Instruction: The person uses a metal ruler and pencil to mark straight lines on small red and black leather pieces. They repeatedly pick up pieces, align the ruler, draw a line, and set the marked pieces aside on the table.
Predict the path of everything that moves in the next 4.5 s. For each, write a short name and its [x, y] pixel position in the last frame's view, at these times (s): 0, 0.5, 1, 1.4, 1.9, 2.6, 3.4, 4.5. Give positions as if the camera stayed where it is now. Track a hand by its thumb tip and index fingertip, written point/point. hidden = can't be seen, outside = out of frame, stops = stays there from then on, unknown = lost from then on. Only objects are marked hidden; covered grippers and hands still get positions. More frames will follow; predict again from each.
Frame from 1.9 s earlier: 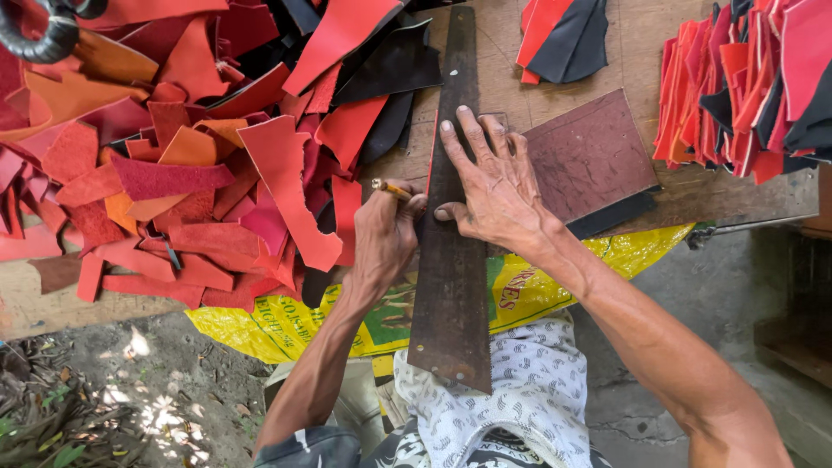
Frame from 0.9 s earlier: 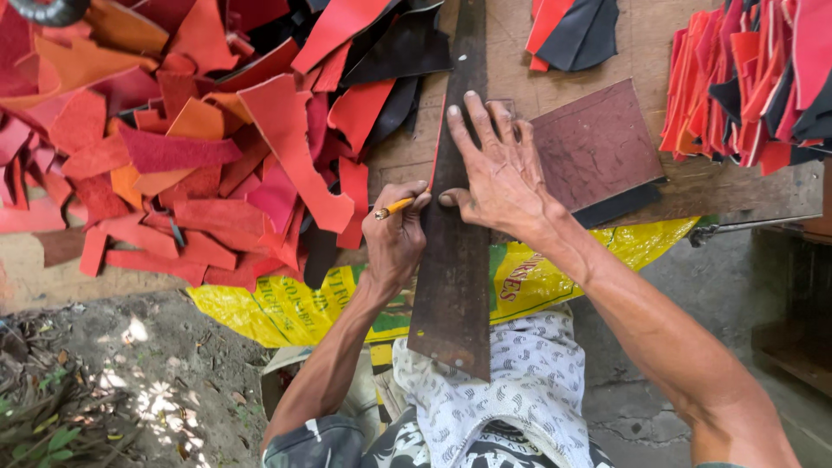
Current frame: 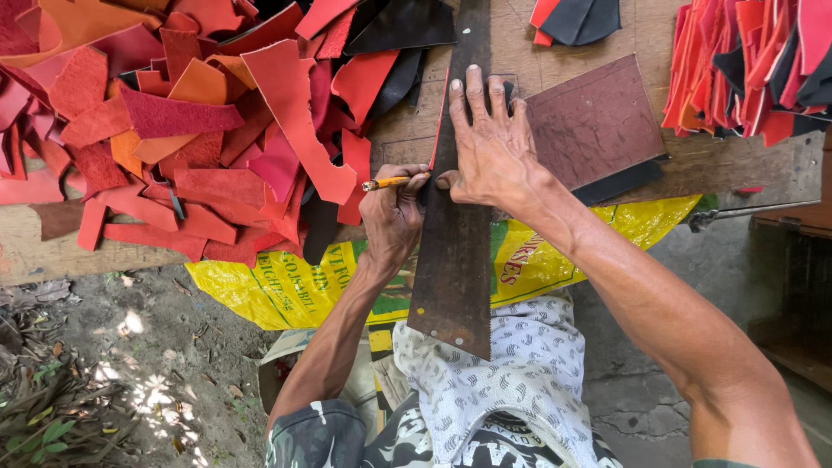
metal saw blade used as a ruler: [456, 200] [456, 200] [456, 200] [456, 200] [452, 184] [335, 190] [329, 202] [322, 109]
yellow pencil: [389, 182] [385, 194] [392, 174] [406, 183] [406, 275] [269, 275] [256, 317] [310, 252]
left hand: [419, 173]/[416, 173] [413, 196]/[409, 194] [418, 178]/[413, 176] [426, 175]/[423, 169] [432, 278]/[426, 283] [287, 282]/[278, 281] [289, 313]/[291, 296] [339, 255]/[343, 259]
right hand: [449, 182]/[461, 81] [443, 182]/[458, 78] [447, 179]/[459, 76] [447, 178]/[461, 76] [443, 168]/[464, 82] [524, 138]/[531, 105] [526, 183]/[544, 101] [569, 134]/[570, 105]

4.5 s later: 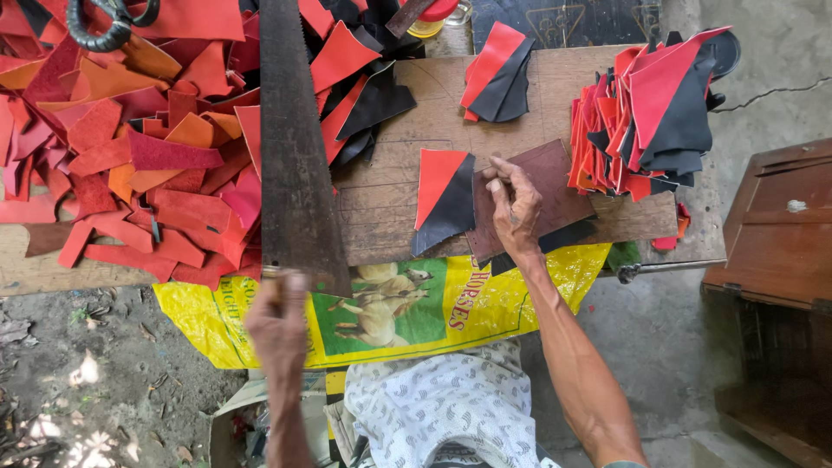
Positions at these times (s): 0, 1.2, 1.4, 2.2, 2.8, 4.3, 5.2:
metal saw blade used as a ruler: [294, 162] [286, 168] [266, 199] [420, 250] [418, 238] stops
yellow pencil: [273, 276] [267, 238] [205, 281] [352, 322] [357, 317] [366, 157] [378, 141]
orange-red and black leather piece: [445, 198] [436, 205] [432, 206] [412, 196] stops
left hand: [298, 278]/[303, 285] [279, 241]/[263, 246] [232, 267]/[231, 279] [377, 318]/[386, 319] [380, 313]/[389, 320] [392, 151]/[392, 146] [402, 145]/[398, 144]
right hand: [496, 183]/[494, 160] [472, 236]/[472, 233] [472, 230]/[468, 240] [468, 220]/[474, 216] [416, 207]/[424, 157] [410, 220]/[418, 151] [414, 217]/[420, 147]

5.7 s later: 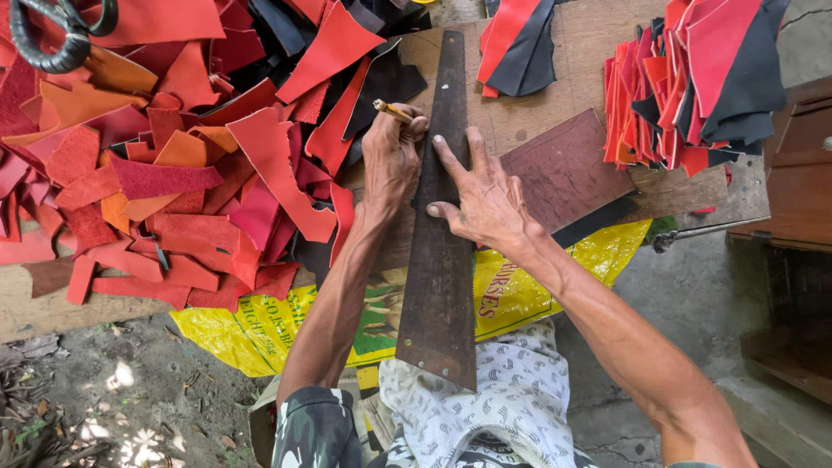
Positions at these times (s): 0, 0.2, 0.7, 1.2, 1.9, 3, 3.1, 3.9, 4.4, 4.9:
metal saw blade used as a ruler: [442, 229] [442, 229] [442, 229] [442, 229] [442, 229] [371, 222] [346, 216] [343, 224] [346, 262] [342, 251]
yellow pencil: [394, 112] [396, 133] [372, 179] [383, 173] [387, 169] [310, 340] [304, 349] [304, 338] [250, 393] [262, 350]
orange-red and black leather piece: [432, 192] [432, 192] [432, 192] [432, 192] [432, 192] [432, 192] [432, 192] [527, 68] [514, 38] [514, 38]
left hand: [420, 119]/[415, 118] [419, 134]/[414, 134] [401, 177]/[398, 180] [408, 181]/[405, 179] [409, 175]/[405, 174] [334, 325]/[334, 326] [324, 330]/[322, 334] [322, 326]/[323, 331] [290, 368]/[278, 348] [293, 337]/[282, 323]
right hand: [434, 212]/[438, 139] [434, 214]/[438, 138] [433, 215]/[436, 140] [432, 215]/[435, 139] [432, 214]/[433, 139] [445, 211]/[473, 148] [442, 211]/[472, 148] [553, 65]/[565, 51] [522, 236]/[537, 203] [769, 168]/[790, 157]

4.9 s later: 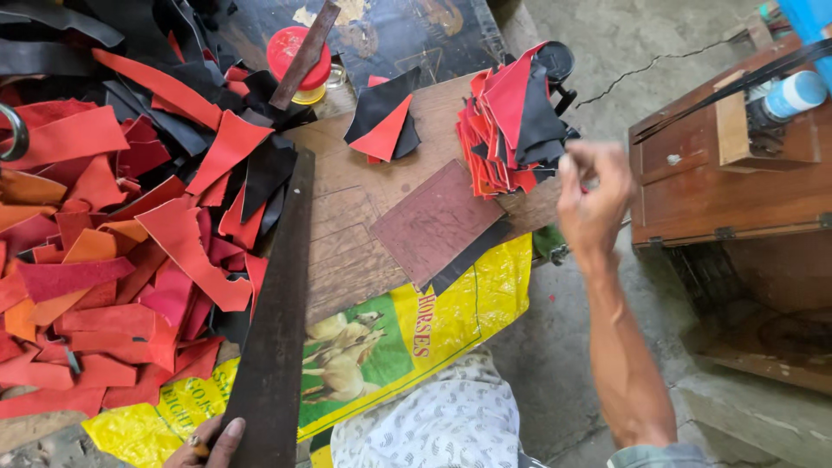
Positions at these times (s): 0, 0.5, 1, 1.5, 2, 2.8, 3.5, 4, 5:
metal saw blade used as a ruler: [278, 325] [276, 330] [277, 326] [274, 319] [261, 317] [243, 331] [273, 325] [284, 320] [350, 275]
yellow pencil: [200, 447] [212, 424] [214, 419] [211, 416] [195, 426] outside [203, 442] [226, 429] [320, 339]
pink-red and black leather piece: [525, 104] [525, 104] [509, 96] [547, 105] [370, 226] [339, 232] stops
left hand: [234, 425]/[221, 414] [244, 410]/[238, 391] [244, 406]/[241, 390] [240, 405]/[241, 393] [229, 413]/[235, 396] [207, 439]/[217, 426] [240, 421]/[254, 401] [260, 409]/[274, 390] [339, 322]/[346, 308]
right hand: [563, 163]/[570, 152] [546, 126]/[555, 109] [523, 150]/[484, 120] [562, 120]/[555, 101] [386, 204]/[387, 174] [368, 255]/[364, 242] [375, 235]/[360, 229] [358, 214]/[349, 194] [336, 231]/[322, 200]

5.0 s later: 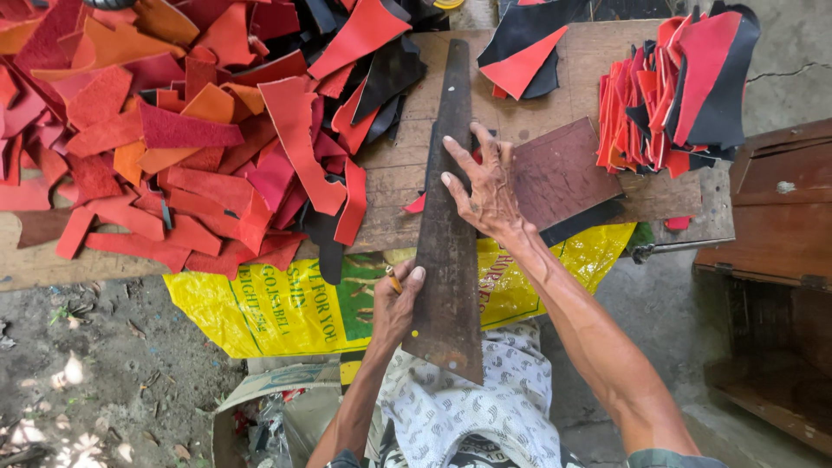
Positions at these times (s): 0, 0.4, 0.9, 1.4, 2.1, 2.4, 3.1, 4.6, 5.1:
yellow pencil: [395, 281] [398, 278] [398, 280] [398, 279] [401, 272] [399, 268] [378, 250] [397, 117] [409, 108]
left hand: [421, 270]/[426, 258] [425, 268]/[422, 253] [426, 269]/[422, 254] [425, 269]/[422, 255] [425, 266]/[420, 253] [425, 267]/[420, 254] [391, 257]/[394, 270] [427, 116]/[423, 116] [434, 112]/[429, 111]
right hand: [449, 178]/[447, 141] [449, 175]/[447, 137] [450, 173]/[447, 136] [445, 182]/[447, 135] [439, 205]/[448, 135] stops

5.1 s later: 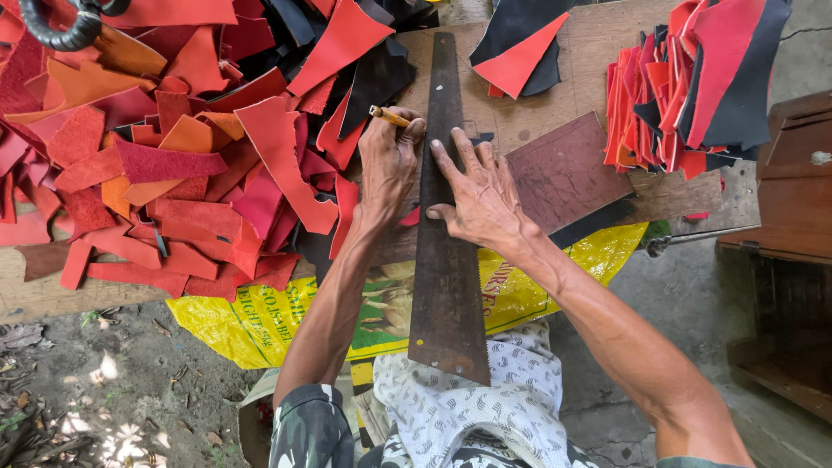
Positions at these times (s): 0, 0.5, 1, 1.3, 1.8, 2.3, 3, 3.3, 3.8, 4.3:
metal saw blade used as a ruler: [447, 226] [447, 226] [447, 226] [447, 226] [447, 226] [447, 226] [447, 226] [447, 226] [441, 219] [306, 219]
yellow pencil: [391, 117] [394, 117] [398, 134] [397, 128] [398, 141] [395, 197] [397, 195] [398, 202] [392, 302] [276, 349]
left hand: [418, 120]/[414, 119] [419, 120]/[414, 123] [422, 135]/[414, 134] [421, 136]/[413, 135] [419, 156]/[410, 151] [414, 195]/[409, 190] [413, 203]/[406, 201] [416, 204]/[409, 202] [413, 300]/[402, 308] [298, 335]/[295, 325]
right hand: [433, 216]/[437, 143] [432, 215]/[437, 143] [433, 215]/[437, 143] [432, 215]/[436, 144] [433, 214]/[435, 143] [435, 214]/[436, 145] [434, 213]/[435, 143] [434, 209]/[434, 142] [427, 210]/[438, 145] [524, 155]/[518, 136]

